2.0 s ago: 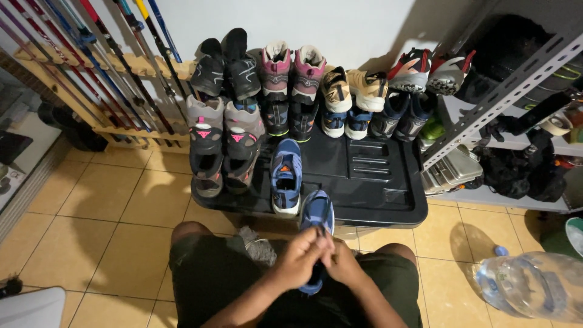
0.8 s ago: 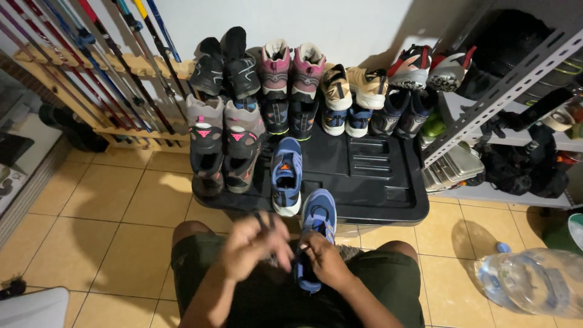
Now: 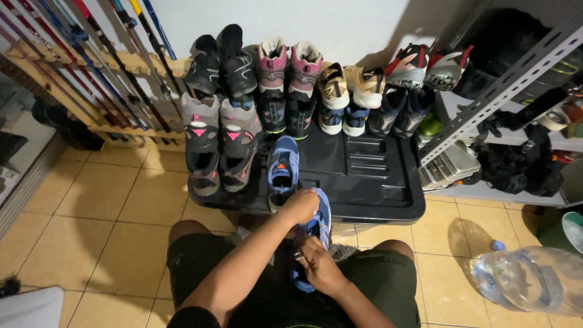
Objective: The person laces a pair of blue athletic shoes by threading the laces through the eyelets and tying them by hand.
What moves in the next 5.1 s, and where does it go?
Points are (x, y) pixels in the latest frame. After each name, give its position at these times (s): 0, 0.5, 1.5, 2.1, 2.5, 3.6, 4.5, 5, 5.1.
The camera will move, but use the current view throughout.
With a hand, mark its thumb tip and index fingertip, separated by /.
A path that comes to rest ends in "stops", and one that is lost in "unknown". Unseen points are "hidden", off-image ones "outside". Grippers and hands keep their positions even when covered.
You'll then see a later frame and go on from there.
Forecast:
black shoelace: (310, 228) (310, 226) (316, 253) (345, 240) (363, 232) (342, 238) (324, 222) stops
left hand: (310, 208)/(313, 211) (319, 211)/(314, 214) (320, 245)/(314, 250) (280, 216)/(283, 209) (198, 208)/(202, 202) (324, 240)/(320, 254) (333, 249)/(326, 256) (322, 228)/(322, 226) (322, 227)/(322, 226)
right hand: (297, 253)/(305, 259) (305, 252)/(309, 259) (293, 296)/(307, 296) (471, 263)/(459, 266) (512, 249)/(509, 250) outside (332, 227)/(335, 222) stops

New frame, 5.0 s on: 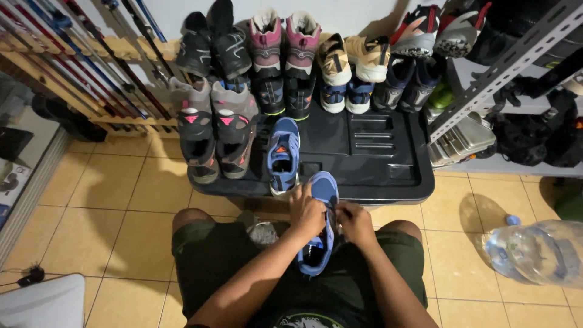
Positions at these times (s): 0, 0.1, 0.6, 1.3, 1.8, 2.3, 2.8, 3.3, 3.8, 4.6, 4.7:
black shoelace: (329, 210) (329, 210) (325, 208) (322, 210) (320, 210) (320, 210) (305, 214) (321, 209) stops
left hand: (325, 215)/(325, 212) (325, 214)/(325, 213) (325, 215)/(323, 206) (320, 213)/(320, 219) (306, 220)/(305, 223) (181, 245)/(181, 243) (160, 250)/(154, 255) (313, 217)/(313, 214) (321, 216)/(318, 215) (304, 258)/(304, 261) (301, 263)/(301, 265)
right hand: (336, 212)/(336, 207) (337, 209)/(335, 205) (336, 212)/(334, 210) (321, 214)/(325, 210) (325, 213)/(330, 211) (327, 215)/(329, 205) (333, 220)/(331, 211) (333, 214)/(334, 211) (335, 216)/(334, 206) (339, 208)/(341, 204) (334, 209)/(336, 205)

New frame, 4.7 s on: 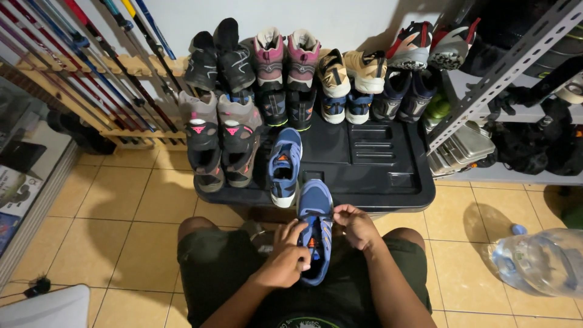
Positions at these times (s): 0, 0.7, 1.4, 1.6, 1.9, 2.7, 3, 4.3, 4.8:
black shoelace: (325, 217) (322, 216) (319, 220) (320, 219) (319, 217) (308, 216) (333, 210) (306, 205) (303, 207)
left hand: (303, 268)/(303, 270) (313, 289)/(310, 290) (314, 215)/(310, 208) (314, 214)/(308, 209) (314, 211)/(306, 208) (300, 202)/(288, 191) (284, 197)/(275, 192) (314, 224)/(302, 211) (312, 225)/(304, 218)
right hand: (335, 216)/(337, 212) (332, 217)/(333, 213) (324, 223)/(325, 221) (327, 222)/(327, 221) (324, 220)/(325, 220) (315, 228)/(310, 236) (408, 227)/(396, 231) (305, 210)/(306, 204) (309, 211)/(307, 204)

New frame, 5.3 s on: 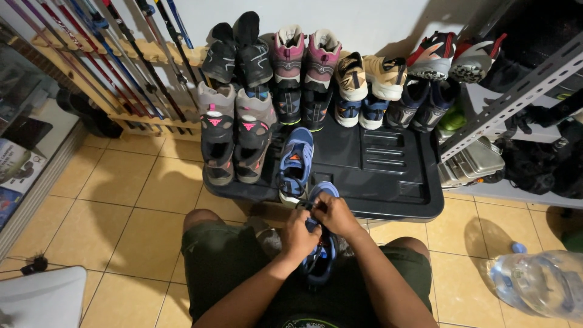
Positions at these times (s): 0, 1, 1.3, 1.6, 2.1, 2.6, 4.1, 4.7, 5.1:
black shoelace: (311, 207) (309, 210) (312, 210) (339, 218) (383, 237) (328, 218) (338, 228) (353, 230) (383, 236)
left hand: (319, 228)/(310, 219) (311, 219)/(311, 215) (312, 220)/(311, 218) (312, 221)/(311, 220) (312, 222)/(312, 221) (320, 220)/(321, 205) (327, 244)/(321, 236) (316, 215)/(317, 211) (224, 194)/(218, 187)
right hand: (313, 212)/(314, 205) (313, 221)/(316, 218) (319, 223)/(320, 221) (387, 231)/(385, 229) (530, 297)/(544, 291) (334, 228)/(333, 218) (349, 236)/(350, 243) (436, 265)/(429, 271) (512, 277)/(504, 280)

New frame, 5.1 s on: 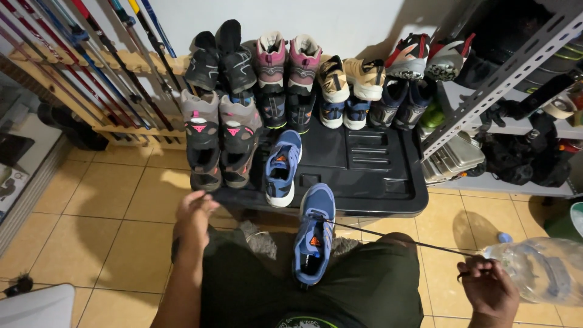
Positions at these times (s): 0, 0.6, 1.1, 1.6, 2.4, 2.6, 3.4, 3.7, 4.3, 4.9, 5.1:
black shoelace: (369, 232) (333, 226) (332, 226) (325, 211) (324, 214) (323, 215) (315, 220) (313, 219) (287, 230) (319, 219) (319, 220)
left hand: (212, 199)/(206, 193) (325, 222)/(331, 221) (319, 215)/(318, 196) (321, 232)/(320, 228) (321, 232)/(321, 228) (320, 231)/(322, 228) (269, 219)/(268, 220) (172, 232)/(171, 230) (157, 254)/(149, 260) (316, 230)/(315, 228) (318, 232)/(316, 229)
right hand: (493, 264)/(486, 268) (343, 232)/(341, 240) (339, 232)/(341, 230) (331, 223)/(335, 222) (328, 225)/(331, 224) (327, 227)/(331, 228) (325, 231)/(329, 231) (325, 230)/(330, 229) (324, 231)/(330, 229) (327, 223)/(326, 224) (327, 223)/(327, 221)

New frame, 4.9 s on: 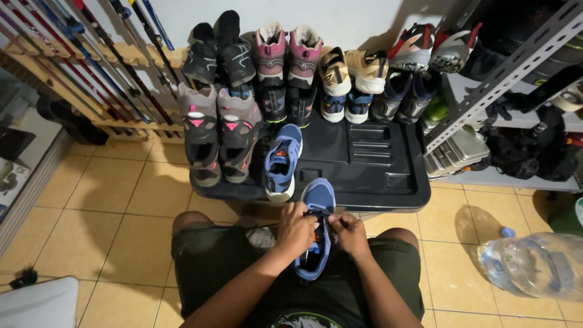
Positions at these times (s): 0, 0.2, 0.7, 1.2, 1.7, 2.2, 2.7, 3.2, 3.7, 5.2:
black shoelace: (320, 214) (320, 215) (318, 216) (323, 216) (322, 216) (314, 216) (340, 209) (320, 215) (313, 202) (305, 204)
left hand: (317, 226)/(316, 223) (319, 227)/(317, 224) (316, 242)/(314, 243) (321, 253)/(319, 250) (315, 216)/(309, 216) (318, 211)/(315, 191) (285, 198)/(277, 192) (310, 215)/(312, 210) (316, 223)/(312, 217) (311, 231)/(302, 221)
right hand: (327, 219)/(327, 219) (328, 219)/(328, 216) (331, 221)/(328, 218) (327, 222)/(330, 218) (323, 229)/(328, 220) (309, 227)/(309, 218) (424, 229)/(423, 231) (359, 218)/(356, 214) (316, 205)/(309, 201) (305, 215)/(306, 212)

